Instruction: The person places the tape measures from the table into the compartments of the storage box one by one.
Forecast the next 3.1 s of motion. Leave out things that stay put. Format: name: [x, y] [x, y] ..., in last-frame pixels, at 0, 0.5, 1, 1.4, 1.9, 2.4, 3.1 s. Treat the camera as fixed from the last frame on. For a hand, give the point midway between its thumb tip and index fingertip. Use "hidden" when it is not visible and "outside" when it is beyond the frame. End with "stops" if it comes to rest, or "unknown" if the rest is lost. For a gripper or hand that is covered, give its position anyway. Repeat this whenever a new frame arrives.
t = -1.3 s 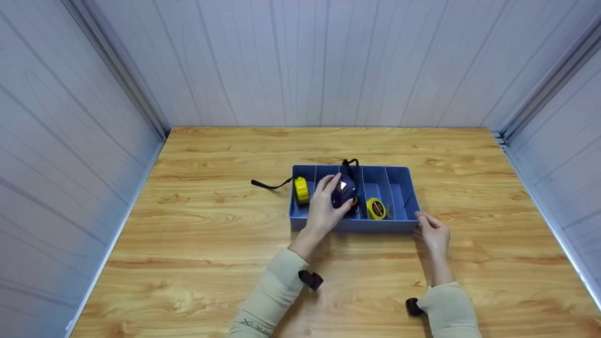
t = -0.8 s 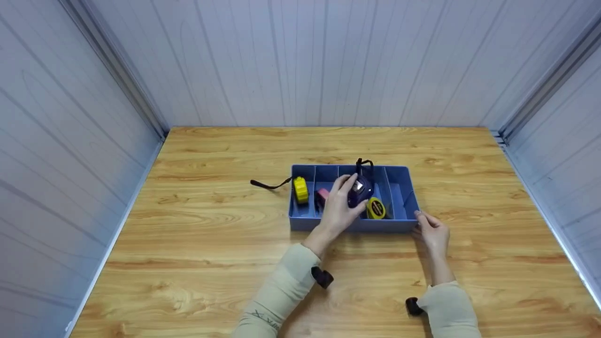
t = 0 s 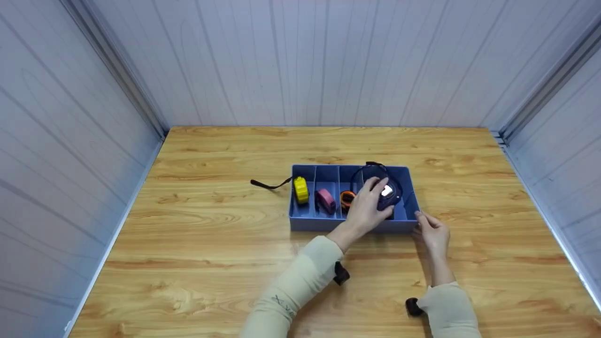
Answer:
dark blue tape measure: [387, 193] [397, 194] [400, 194] [405, 198] [407, 205] stops
left hand: [388, 191] [397, 191] [399, 192] [404, 194] [402, 196] [401, 190] [379, 195]

